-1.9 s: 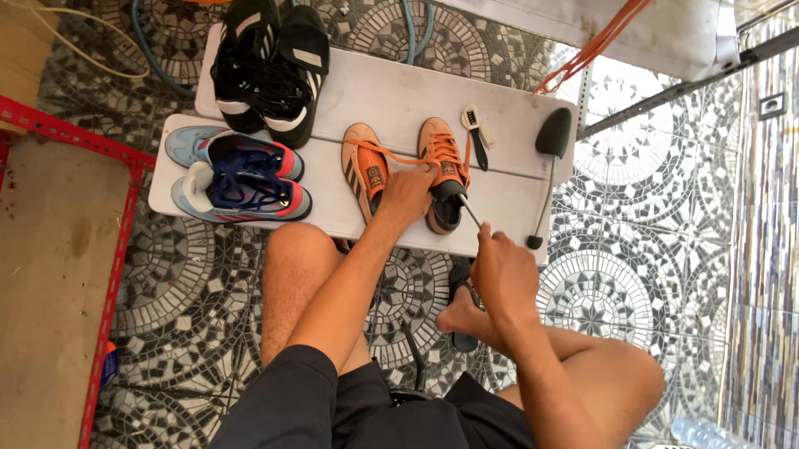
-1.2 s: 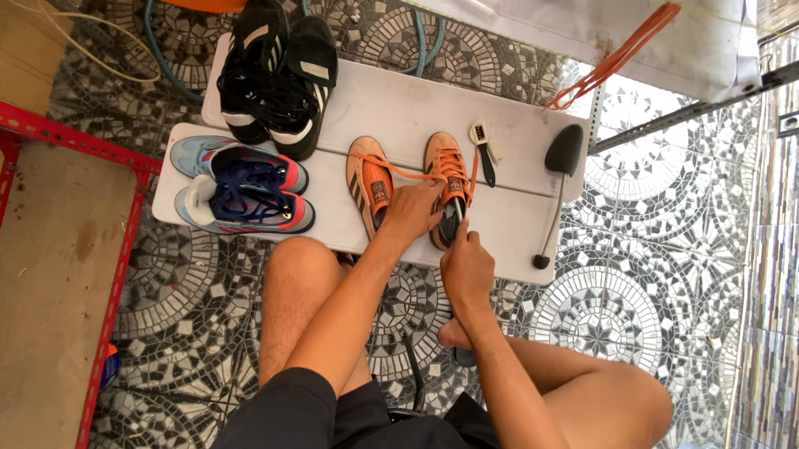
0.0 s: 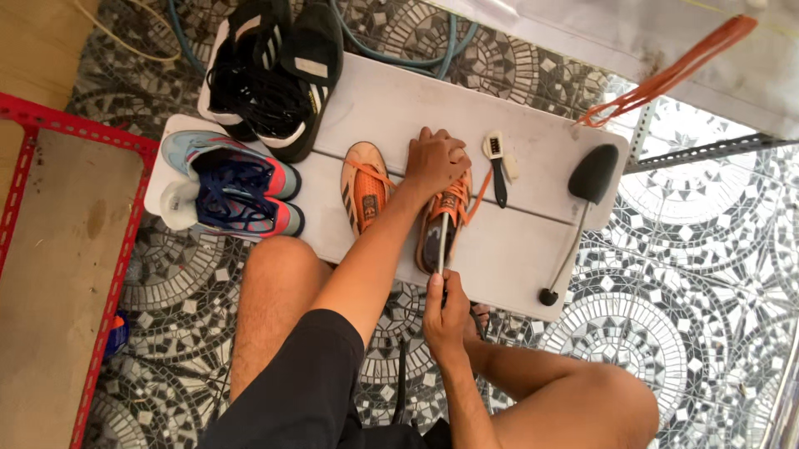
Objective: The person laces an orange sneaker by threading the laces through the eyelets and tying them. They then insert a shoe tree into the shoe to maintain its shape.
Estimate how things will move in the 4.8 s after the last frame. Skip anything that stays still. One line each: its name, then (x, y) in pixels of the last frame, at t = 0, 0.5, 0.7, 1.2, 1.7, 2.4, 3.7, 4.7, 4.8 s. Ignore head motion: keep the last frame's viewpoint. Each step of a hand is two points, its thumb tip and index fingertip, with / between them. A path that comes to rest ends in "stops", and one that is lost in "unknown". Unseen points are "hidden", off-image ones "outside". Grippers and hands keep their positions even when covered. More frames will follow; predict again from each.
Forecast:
orange sneaker with laces: (444, 210) (437, 207) (435, 205) (436, 204) (440, 195) (448, 204) (462, 222) (441, 222) (435, 222)
black shoe tree with metal spring: (442, 247) (430, 247) (431, 251) (425, 247) (433, 229) (457, 241) (484, 276) stops
orange shoelace: (454, 196) (454, 196) (454, 196) (454, 196) (433, 178) (448, 191) (486, 215) (449, 204) (443, 201)
left hand: (466, 160)/(462, 147) (464, 153)/(462, 139) (410, 192)/(403, 195) (424, 243)/(405, 237) (424, 242)/(410, 240) (449, 260)/(432, 226) (468, 203)/(457, 186) (419, 195)/(420, 177) (413, 195)/(410, 178)
right hand: (440, 278)/(429, 283) (424, 278)/(415, 296) (426, 277)/(416, 283) (413, 277)/(415, 279) (420, 253)/(419, 253) (457, 255)/(450, 278) (497, 273)/(477, 288) (499, 325)/(493, 290) (510, 320)/(501, 298)

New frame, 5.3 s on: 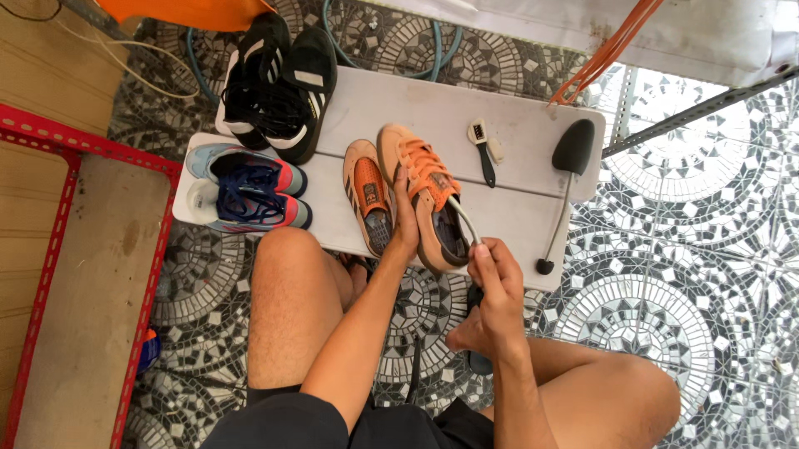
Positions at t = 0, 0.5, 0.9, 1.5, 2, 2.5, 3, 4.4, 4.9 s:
orange sneaker with laces: (423, 195) (440, 201) (441, 217) (439, 217) (440, 217) (439, 206) (419, 183) (442, 166) (444, 168)
black shoe tree with metal spring: (466, 222) (487, 209) (482, 207) (478, 203) (466, 213) (470, 219) (450, 225) (436, 192) (441, 184)
orange shoelace: (424, 166) (441, 169) (440, 183) (437, 181) (438, 182) (441, 175) (422, 156) (445, 149) (445, 149)
left hand: (409, 163)/(404, 160) (430, 168)/(423, 166) (429, 173)/(433, 174) (430, 166)/(425, 188) (420, 173)/(419, 180) (422, 169)/(422, 164) (402, 151)/(428, 153) (372, 173)/(391, 202) (425, 178)/(410, 172)
right hand: (485, 246)/(468, 255) (512, 218)/(501, 257) (518, 208)/(488, 251) (512, 206)/(497, 237) (466, 236)/(470, 213) (459, 242)/(486, 261) (433, 245)/(488, 213) (416, 210)/(453, 209) (448, 194)/(466, 175)

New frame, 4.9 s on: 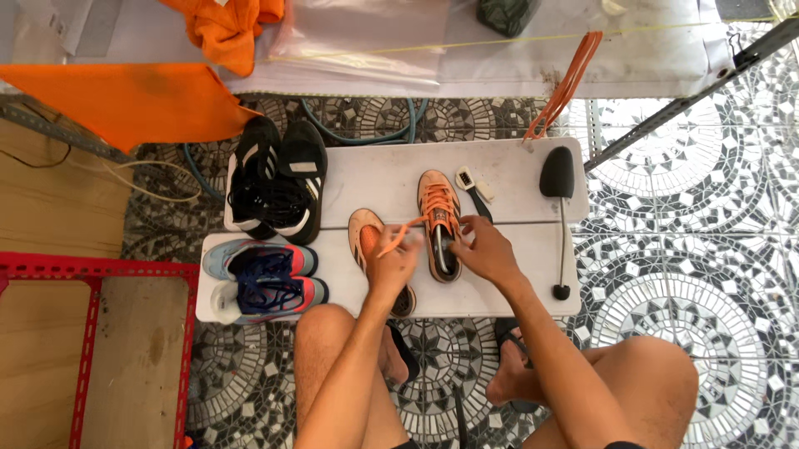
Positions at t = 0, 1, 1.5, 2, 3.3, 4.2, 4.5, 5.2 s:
left hand: (424, 238)/(409, 235) (431, 226)/(427, 216) (435, 237)/(427, 230) (426, 235)/(422, 220) (437, 230)/(435, 232) (440, 234)/(438, 234) (440, 235)/(438, 234) (439, 238)/(431, 225)
right hand: (449, 247)/(461, 225) (437, 251)/(447, 254) (434, 248)/(445, 266) (445, 244)/(450, 264) (449, 230)/(447, 229) (447, 239)/(460, 257) (446, 238)/(458, 258) (441, 241)/(449, 251)

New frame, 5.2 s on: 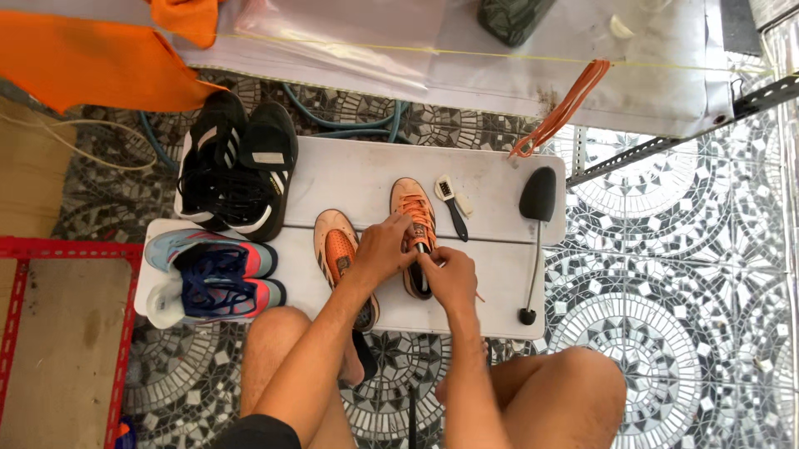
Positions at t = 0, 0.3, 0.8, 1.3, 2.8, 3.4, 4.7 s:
orange sneaker without laces: (341, 262) (341, 262) (341, 262) (350, 270) (356, 277) (352, 271) (343, 263)
left hand: (416, 252)/(409, 237) (408, 250)/(406, 240) (399, 240)/(393, 223) (333, 227)/(321, 225) (346, 284)/(334, 258) (357, 253)/(342, 234) (417, 273)/(410, 275)
right hand: (418, 257)/(425, 267) (409, 304)/(427, 278) (529, 244)/(547, 240) (530, 259)/(544, 258) (485, 265)/(487, 248) (462, 261)/(459, 248) (442, 265)/(440, 268)

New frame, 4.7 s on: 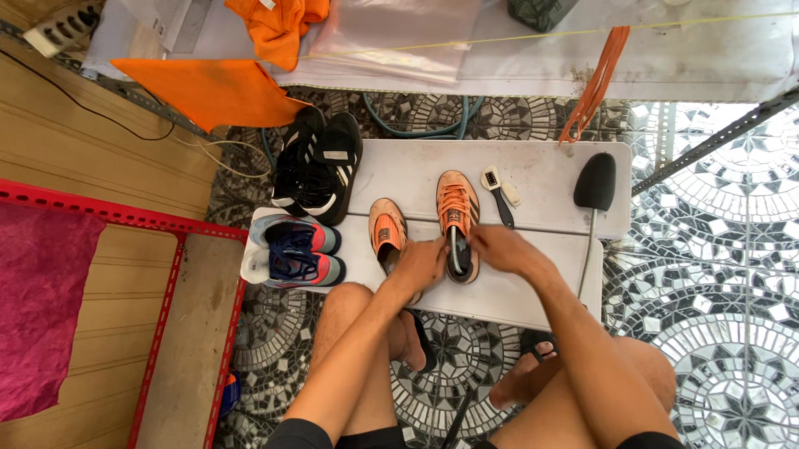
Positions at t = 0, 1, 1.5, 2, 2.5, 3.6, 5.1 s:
orange shoelace: (456, 208) (455, 219) (448, 225) (454, 225) (455, 209) (452, 211) (458, 218)
left hand: (448, 251)/(444, 254) (448, 318)/(449, 311) (476, 339)/(472, 340) (470, 267)/(468, 237) (442, 213)/(446, 220) (448, 211)/(441, 209) (455, 226)/(455, 230)
right hand: (471, 243)/(472, 249) (486, 296)/(488, 301) (461, 310)/(470, 322) (457, 263)/(459, 282) (499, 178)/(498, 197) (457, 218)/(461, 230) (466, 236)/(474, 228)

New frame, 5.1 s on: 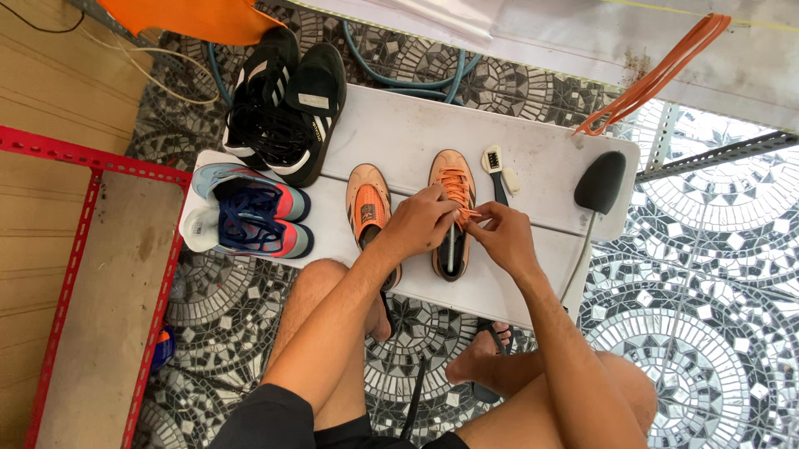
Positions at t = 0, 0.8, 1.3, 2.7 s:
left hand: (457, 214)/(454, 217) (458, 233)/(468, 217) (436, 205)/(456, 186) (449, 191)/(453, 182)
right hand: (464, 224)/(473, 215) (463, 243)/(466, 211) (459, 241)/(458, 241) (462, 227)/(465, 211)

